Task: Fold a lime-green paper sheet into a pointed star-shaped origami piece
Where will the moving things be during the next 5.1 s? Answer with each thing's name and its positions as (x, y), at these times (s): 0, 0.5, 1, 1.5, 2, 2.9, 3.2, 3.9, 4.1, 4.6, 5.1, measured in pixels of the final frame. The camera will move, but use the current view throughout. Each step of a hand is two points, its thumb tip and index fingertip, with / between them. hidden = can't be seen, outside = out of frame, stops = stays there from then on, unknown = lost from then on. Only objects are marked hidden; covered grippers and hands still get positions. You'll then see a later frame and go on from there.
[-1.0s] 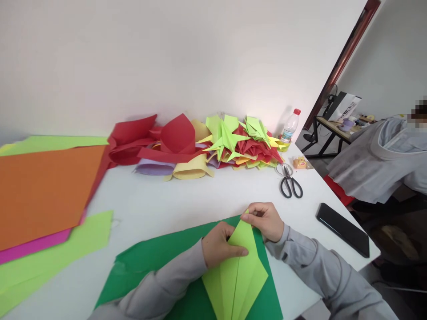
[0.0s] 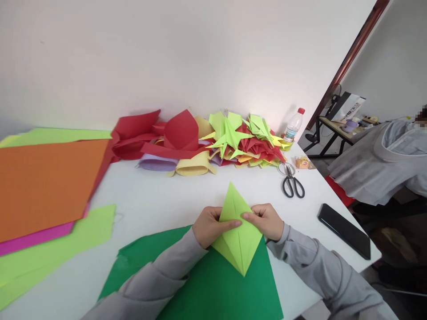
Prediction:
lime-green folded origami paper: (237, 230) (236, 224) (238, 229) (239, 235) (235, 232) (236, 252) (238, 253) (222, 232) (228, 236) (220, 224) (225, 230)
left hand: (243, 222)/(242, 218) (240, 213)/(236, 210) (243, 220)/(242, 216) (242, 213)/(242, 225) (244, 219)/(241, 223) (233, 223)/(234, 234) (233, 227)/(234, 236) (217, 209)/(215, 215) (224, 214)/(222, 222) (212, 204)/(209, 210) (222, 211)/(219, 219)
right hand: (243, 216)/(256, 225) (241, 223)/(242, 222) (247, 212)/(256, 223) (246, 213)/(253, 223) (241, 221)/(258, 226) (240, 231)/(241, 236) (239, 234)/(244, 236) (243, 231)/(251, 232) (242, 230)/(241, 233) (245, 226)/(251, 232) (242, 223)/(244, 218)

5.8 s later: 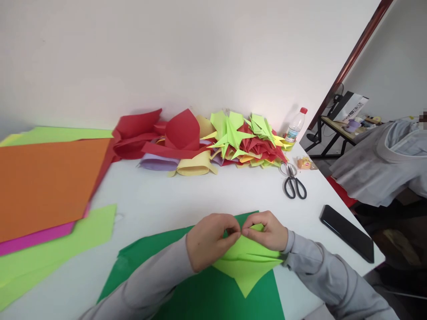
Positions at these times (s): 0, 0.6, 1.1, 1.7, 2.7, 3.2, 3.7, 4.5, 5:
lime-green folded origami paper: (246, 260) (246, 240) (248, 233) (246, 231) (232, 240) (231, 240) (228, 244) (229, 212) (222, 210)
left hand: (236, 232)/(237, 242) (220, 222)/(214, 231) (219, 209)/(215, 216) (219, 199)/(209, 212) (238, 222)/(229, 229) (237, 217)/(231, 226) (236, 219)/(228, 228) (223, 196)/(222, 200) (222, 200)/(218, 202)
right hand: (241, 233)/(241, 238) (249, 217)/(250, 221) (254, 209)/(254, 213) (253, 210)/(254, 214) (253, 222)/(244, 218) (252, 209)/(252, 216) (262, 199)/(254, 214) (250, 204)/(246, 200) (222, 196)/(223, 194)

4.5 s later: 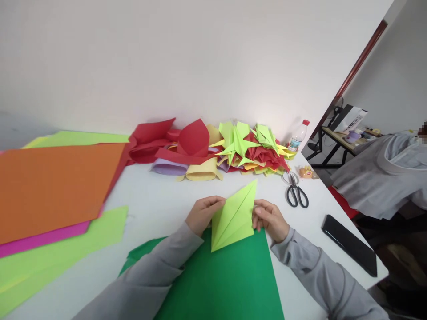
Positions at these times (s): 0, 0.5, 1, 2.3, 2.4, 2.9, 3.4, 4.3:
lime-green folded origami paper: (234, 218) (228, 215) (228, 218) (235, 211) (234, 213) (237, 209) (232, 208) (234, 207)
left hand: (229, 202)/(227, 206) (228, 205)/(223, 207) (223, 200)/(222, 213) (229, 205)/(215, 215) (228, 204)/(215, 216) (228, 201)/(225, 208) (227, 202)/(225, 209) (233, 209)/(233, 212)
right hand: (254, 210)/(250, 206) (229, 202)/(229, 200) (227, 202)/(227, 202) (233, 204)/(231, 203) (232, 205)/(230, 204) (236, 200)/(233, 200) (234, 204)/(230, 201) (234, 203)/(232, 198)

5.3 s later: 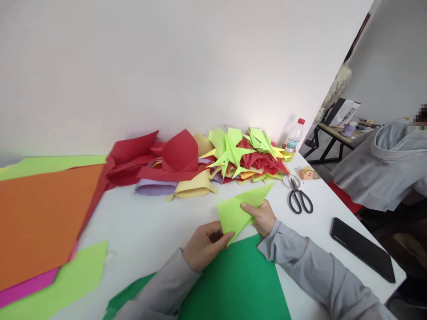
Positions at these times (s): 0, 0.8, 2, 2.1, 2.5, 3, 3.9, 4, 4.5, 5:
lime-green folded origami paper: (239, 212) (238, 204) (231, 205) (230, 206) (237, 196) (240, 195) (229, 236) (233, 233) (237, 253) (221, 208)
left hand: (236, 235)/(230, 242) (235, 234)/(229, 241) (231, 229)/(225, 237) (231, 228)/(225, 237) (227, 219)/(222, 233) (218, 211)/(216, 224) (220, 216)/(217, 207) (221, 218)/(213, 202) (220, 228)/(226, 218) (211, 217)/(209, 202)
right hand: (241, 207)/(239, 201) (244, 203)/(240, 199) (237, 213)/(236, 206) (240, 208)/(239, 207) (248, 198)/(246, 202) (247, 202)/(246, 205) (238, 216)/(239, 214) (239, 214)/(242, 211) (239, 227)/(239, 225) (264, 188)/(250, 195)

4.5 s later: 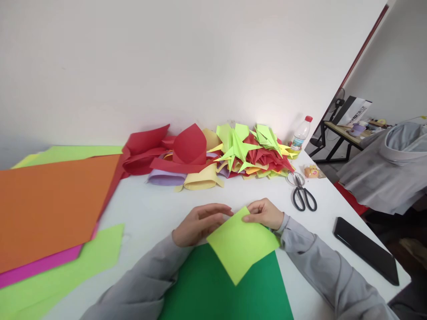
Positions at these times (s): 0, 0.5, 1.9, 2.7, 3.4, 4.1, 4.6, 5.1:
lime-green folded origami paper: (241, 244) (227, 200) (228, 235) (177, 238) (238, 232) (241, 230) (232, 225) (235, 223)
left hand: (226, 219)/(231, 210) (217, 208)/(216, 194) (220, 225)/(217, 219) (201, 206)/(198, 213) (230, 241)/(234, 226) (237, 237)/(236, 238) (223, 210)/(222, 222) (226, 220)/(237, 216)
right hand: (244, 219)/(243, 217) (269, 184)/(255, 189) (249, 204)/(241, 203) (242, 216)/(237, 213) (239, 221)/(238, 218) (250, 201)/(239, 211) (228, 248)/(234, 250) (226, 256)/(229, 241)

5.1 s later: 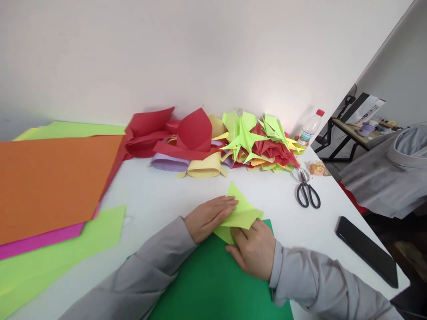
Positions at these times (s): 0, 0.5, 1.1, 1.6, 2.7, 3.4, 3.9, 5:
left hand: (229, 210)/(240, 208) (231, 215)/(241, 210) (231, 222)/(243, 205) (229, 210)/(243, 202) (224, 200)/(237, 199) (218, 221)/(225, 204) (214, 229)/(222, 215) (216, 230)/(224, 219)
right hand: (227, 246)/(230, 231) (223, 250)/(229, 219) (225, 245)/(231, 219) (222, 253)/(230, 214) (217, 267)/(225, 210) (216, 263)/(224, 216) (212, 266)/(218, 220) (214, 272)/(217, 227)

